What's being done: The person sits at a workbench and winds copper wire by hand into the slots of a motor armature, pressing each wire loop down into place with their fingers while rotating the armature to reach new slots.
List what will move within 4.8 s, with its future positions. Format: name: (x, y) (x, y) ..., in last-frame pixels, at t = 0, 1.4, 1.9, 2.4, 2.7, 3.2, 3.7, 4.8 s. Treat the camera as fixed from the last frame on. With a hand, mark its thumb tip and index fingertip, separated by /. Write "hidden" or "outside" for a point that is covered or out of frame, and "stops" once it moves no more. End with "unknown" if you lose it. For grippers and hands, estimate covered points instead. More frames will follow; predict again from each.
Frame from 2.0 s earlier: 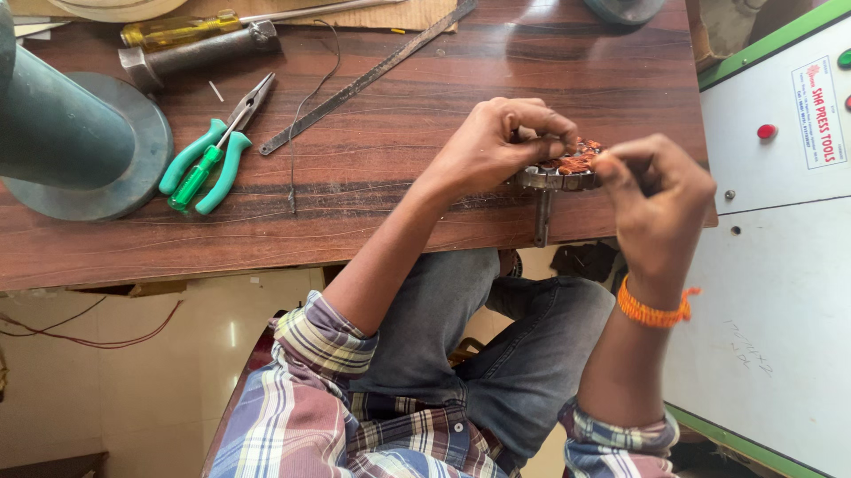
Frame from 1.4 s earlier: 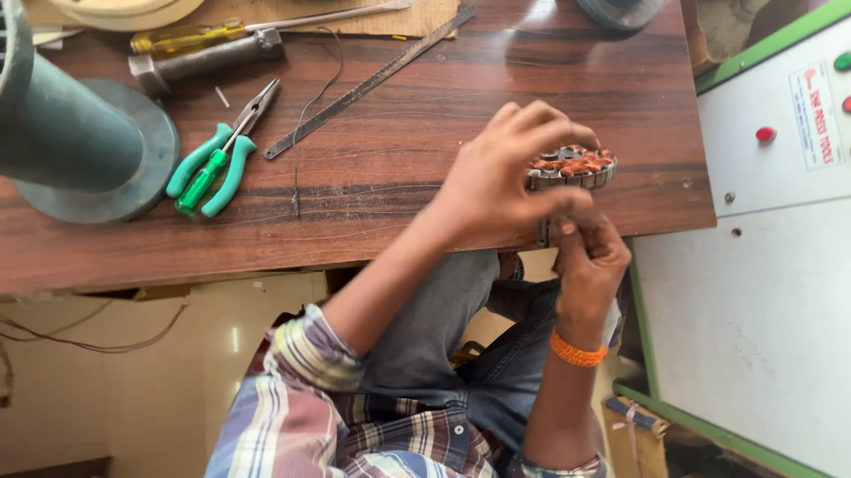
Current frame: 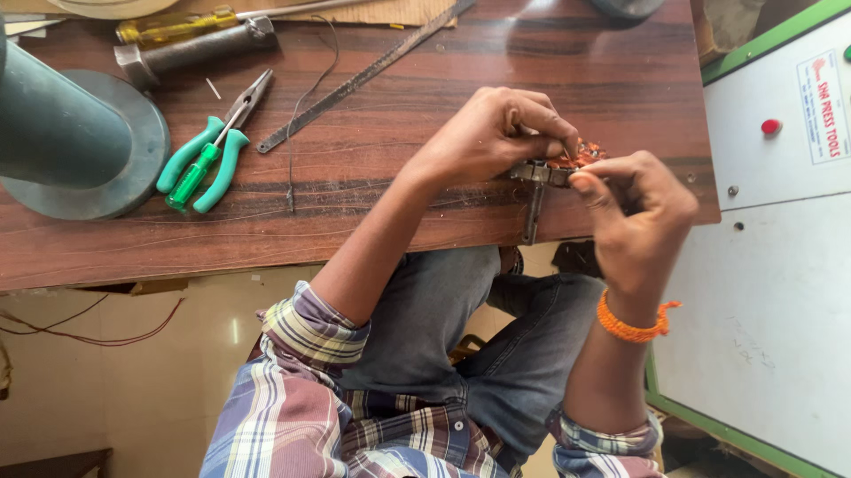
motor armature with copper windings: (558, 166) (570, 163) (576, 162) (563, 160) (567, 163) (573, 164) (577, 159) (562, 160)
left hand: (560, 150)/(578, 138) (565, 188)/(590, 148) (586, 138)/(589, 118) (550, 143)/(566, 134) (565, 206)/(575, 139) (566, 194)/(588, 148) (599, 173)/(574, 152) (551, 151)/(568, 136)
right hand: (573, 171)/(588, 181) (602, 129)/(613, 132) (591, 120)/(609, 122) (536, 192)/(544, 201) (573, 200)/(575, 204) (605, 166)/(621, 175) (600, 122)/(612, 122) (540, 189)/(548, 193)

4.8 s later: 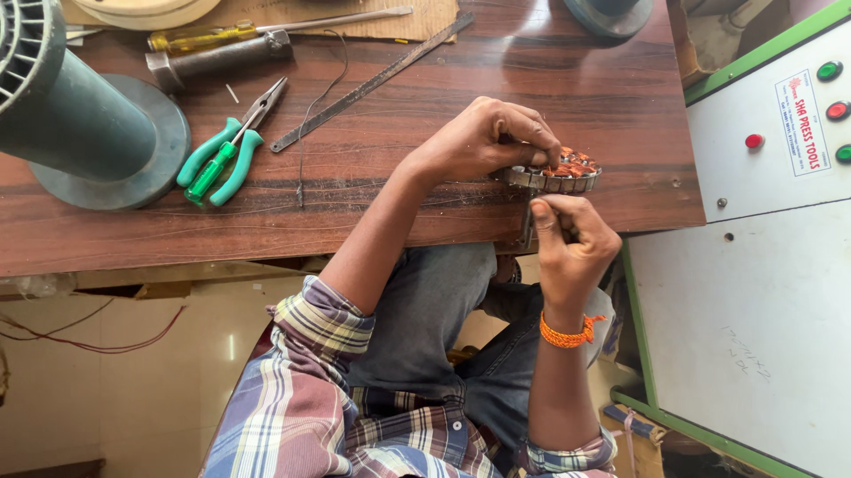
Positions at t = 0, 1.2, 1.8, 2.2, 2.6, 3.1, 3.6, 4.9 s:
left hand: (544, 164)/(560, 150) (552, 193)/(579, 154) (585, 159)/(588, 145) (537, 165)/(552, 153) (562, 198)/(591, 157) (560, 198)/(588, 158) (593, 169)/(574, 156) (559, 206)/(580, 160)
right hand: (534, 200)/(542, 204) (593, 164)/(600, 165) (591, 134)/(607, 145) (541, 202)/(549, 207) (574, 214)/(575, 213) (594, 169)/(612, 178) (588, 132)/(602, 135) (602, 197)/(615, 203)

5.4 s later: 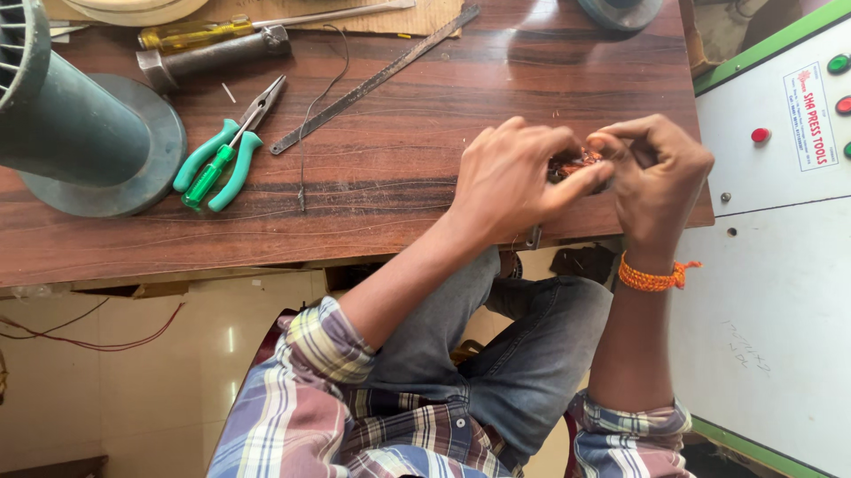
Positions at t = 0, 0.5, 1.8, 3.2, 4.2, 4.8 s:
left hand: (602, 176)/(570, 160) (559, 164)/(574, 151) (563, 197)/(589, 163) (540, 166)/(557, 152) (562, 196)/(592, 158) (565, 164)/(585, 148)
right hand: (594, 129)/(607, 132) (557, 199)/(562, 203) (567, 227)/(566, 225) (538, 197)/(544, 207) (596, 144)/(608, 152) (591, 169)/(603, 180)

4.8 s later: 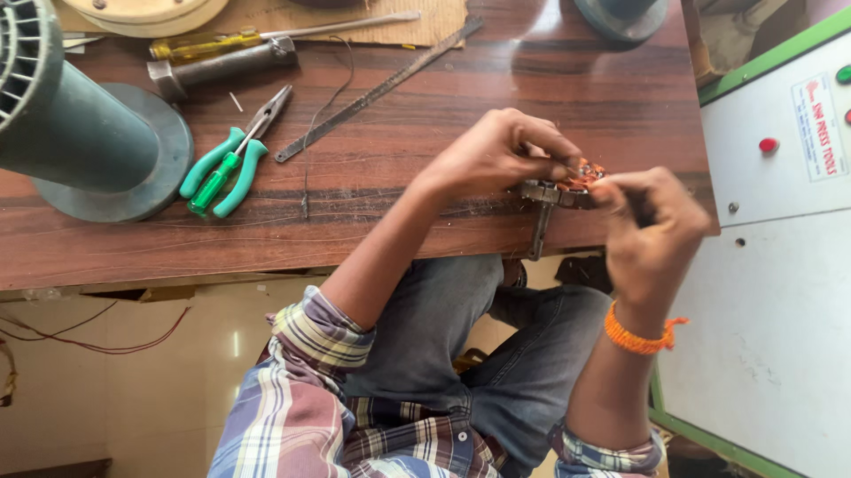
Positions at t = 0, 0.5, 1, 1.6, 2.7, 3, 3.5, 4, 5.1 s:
motor armature with copper windings: (565, 186) (568, 185) (573, 186) (579, 186) (579, 190) (571, 186) (571, 184) (573, 182) (572, 158)
left hand: (568, 173)/(588, 157) (555, 174)/(571, 162) (572, 217)/(597, 175) (578, 213)/(598, 169) (596, 169)/(606, 158) (563, 170)/(579, 158) (561, 215)/(583, 156) (568, 214)/(585, 160) (561, 184)/(580, 140)
right hand: (594, 178)/(606, 190) (543, 218)/(547, 228) (610, 209)/(628, 210) (613, 239)/(629, 238) (606, 147)/(621, 156) (566, 208)/(576, 212) (564, 213)/(568, 215) (613, 197)/(622, 199) (630, 161)/(646, 164)

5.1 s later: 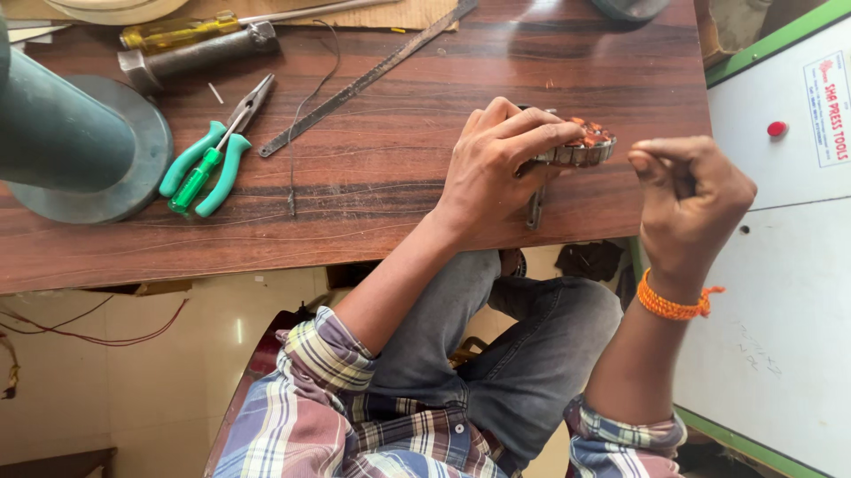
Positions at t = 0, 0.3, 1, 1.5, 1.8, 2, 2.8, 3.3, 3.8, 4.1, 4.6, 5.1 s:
motor armature with copper windings: (572, 146) (559, 154) (538, 169) (501, 178) (508, 161) (504, 159) (521, 164) (512, 157) (493, 155) (503, 148) (522, 151) (522, 151)
thin copper wire strand: hidden hidden hidden hidden (505, 179) (490, 174) hidden hidden hidden (514, 163) hidden hidden
left hand: (560, 173)/(580, 128) (553, 181)/(570, 135) (538, 217)/(537, 162) (518, 161)/(532, 149) (486, 157)/(508, 145) (482, 154)/(502, 142) (515, 200)/(521, 155) (515, 187)/(515, 138) (509, 136)/(515, 125) (481, 144)/(497, 132) (523, 173)/(531, 133) (516, 183)/(532, 140)
right hand: (633, 149)/(649, 152) (602, 136)/(617, 138) (562, 119)/(572, 122) (535, 151)/(552, 152) (514, 192)/(528, 186) (487, 208)/(493, 200) (546, 169)/(561, 170) (526, 131)/(543, 127) (524, 126)/(544, 126) (527, 172)/(540, 163) (523, 214)/(521, 208) (560, 158)/(567, 151)

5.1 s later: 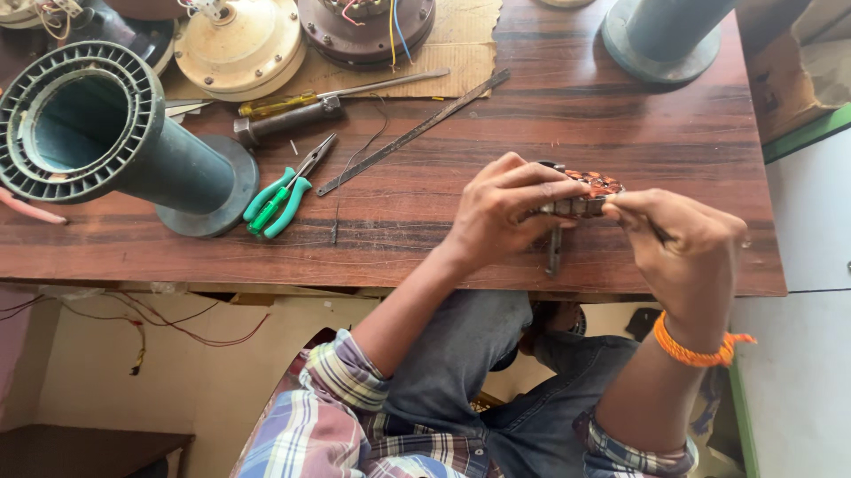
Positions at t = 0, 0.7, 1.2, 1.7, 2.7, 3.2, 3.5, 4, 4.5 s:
motor armature with copper windings: (574, 195) (570, 202) (560, 196) (581, 205) (587, 206) (569, 200) (573, 202) (587, 209) (587, 208)
thin copper wire strand: hidden hidden (541, 216) hidden hidden (559, 221) hidden hidden hidden
left hand: (569, 225)/(584, 185) (586, 179)/(586, 167) (540, 188)/(556, 183) (583, 233)/(599, 188) (592, 188)/(578, 167) (549, 189)/(567, 179) (555, 188)/(575, 173) (583, 239)/(597, 196) (584, 236)/(592, 194)
right hand: (611, 203)/(618, 197) (587, 168)/(602, 163) (543, 234)/(547, 227) (611, 261)/(608, 253) (600, 158)/(605, 157) (567, 238)/(580, 227) (564, 260)/(568, 253) (631, 230)/(640, 223) (621, 260)/(624, 246)

